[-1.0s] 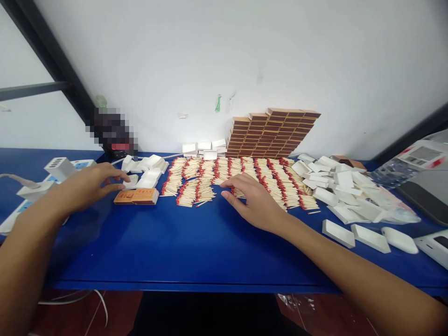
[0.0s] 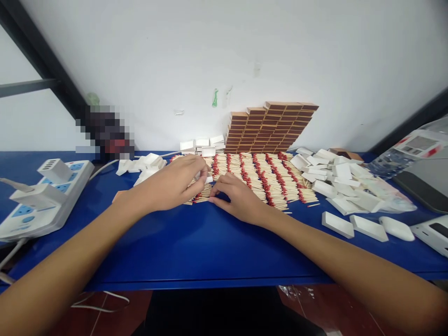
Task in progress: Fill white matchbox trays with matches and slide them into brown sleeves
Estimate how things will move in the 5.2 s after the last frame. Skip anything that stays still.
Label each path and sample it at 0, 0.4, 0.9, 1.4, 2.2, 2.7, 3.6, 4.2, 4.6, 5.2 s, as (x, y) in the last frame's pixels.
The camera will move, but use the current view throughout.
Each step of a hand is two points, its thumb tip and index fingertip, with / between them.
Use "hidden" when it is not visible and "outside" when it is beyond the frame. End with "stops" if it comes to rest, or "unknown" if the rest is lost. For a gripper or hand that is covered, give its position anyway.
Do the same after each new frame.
white matchbox tray: (208, 178) (202, 201) (209, 208) (210, 210) (203, 193) (198, 180) (214, 197) (215, 208) (214, 212) (215, 212)
red-tipped match: hidden (219, 190) (219, 197) (210, 211) hidden hidden hidden hidden hidden hidden
red-tipped match: hidden hidden hidden hidden hidden (202, 204) (215, 202) (216, 208) hidden hidden
left hand: (203, 180)/(203, 184) (220, 208)/(211, 200) (215, 218)/(210, 200) (209, 215)/(209, 206) (200, 201)/(201, 190) (198, 189)/(196, 175) (215, 203)/(214, 193) (218, 215)/(215, 204) (213, 220)/(212, 208) (213, 219)/(205, 210)
right hand: (211, 198)/(212, 200) (227, 189)/(230, 193) (228, 195)/(231, 201) (218, 209)/(219, 212) (218, 196)/(216, 199) (209, 201)/(211, 203) (222, 197)/(224, 200) (220, 205)/(220, 208) (236, 194)/(236, 196) (240, 196)/(245, 199)

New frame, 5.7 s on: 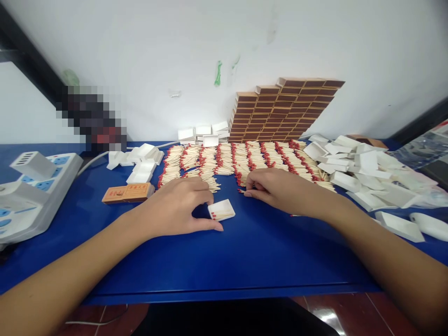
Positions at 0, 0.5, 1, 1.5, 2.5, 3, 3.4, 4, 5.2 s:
red-tipped match: (245, 192) (242, 196) (242, 197) (222, 209) hidden hidden hidden hidden hidden
left hand: (221, 226)/(207, 209) (223, 223)/(209, 206) (222, 223)/(208, 206) (225, 222)/(210, 208) (220, 218)/(209, 204) stops
right hand: (245, 191)/(254, 195) (242, 198)/(253, 200) (242, 197)/(253, 200) (226, 209)/(232, 209) (250, 188)/(254, 193) (248, 188)/(253, 192) (240, 191)/(247, 195) (247, 186)/(248, 190) (248, 184)/(249, 189)

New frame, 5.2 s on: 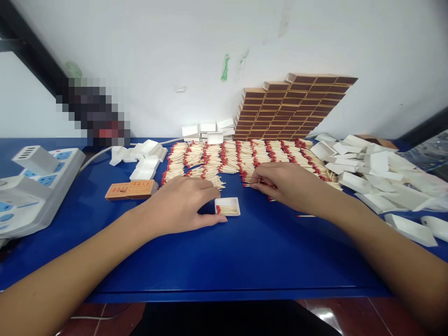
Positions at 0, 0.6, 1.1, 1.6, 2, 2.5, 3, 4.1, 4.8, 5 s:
right hand: (255, 184)/(255, 189) (253, 187)/(256, 191) (248, 189)/(251, 193) (246, 195)/(246, 197) (258, 183)/(258, 189) (251, 187)/(253, 191) (236, 206)/(235, 208) (255, 187)/(255, 192) (237, 205)/(235, 206) (242, 198)/(242, 199)

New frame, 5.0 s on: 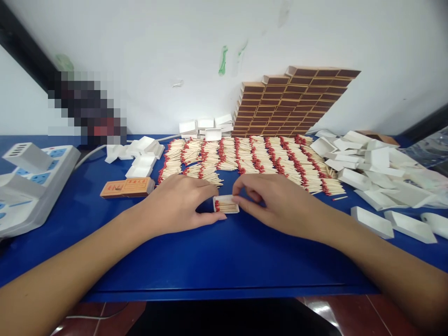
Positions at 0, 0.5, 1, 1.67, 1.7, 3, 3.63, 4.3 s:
right hand: (240, 196)/(239, 197) (256, 183)/(256, 188) (253, 180)/(254, 187) (231, 200)/(233, 202) (231, 199)/(233, 201) (250, 180)/(253, 185) (248, 184)/(253, 188) (232, 201)/(235, 202)

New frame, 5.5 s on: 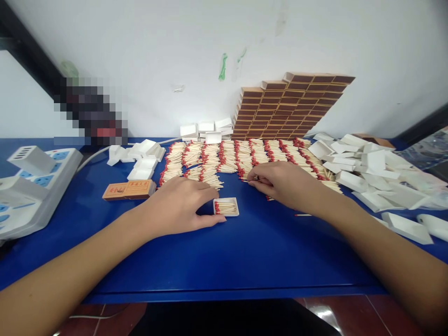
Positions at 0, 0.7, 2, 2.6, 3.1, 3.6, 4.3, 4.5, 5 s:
right hand: (253, 181)/(251, 186) (252, 181)/(251, 186) (231, 203)/(231, 204) (253, 180)/(254, 186) (253, 180)/(254, 182) (256, 181)/(257, 184) (251, 182)/(254, 186) (253, 181)/(256, 188) (250, 186)/(253, 191)

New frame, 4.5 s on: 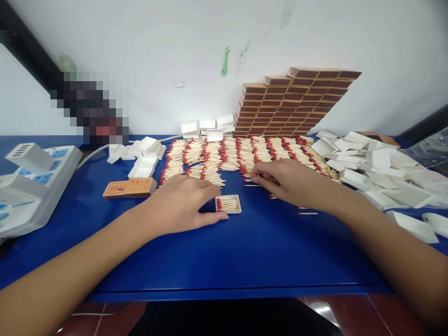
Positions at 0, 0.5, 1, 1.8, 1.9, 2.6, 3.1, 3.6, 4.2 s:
right hand: (256, 179)/(259, 186) (253, 184)/(256, 189) (234, 203)/(234, 204) (255, 178)/(256, 183) (256, 178)/(255, 181) (254, 179)/(254, 183) (234, 202)/(235, 203) (257, 177)/(258, 182) (255, 177)/(253, 179)

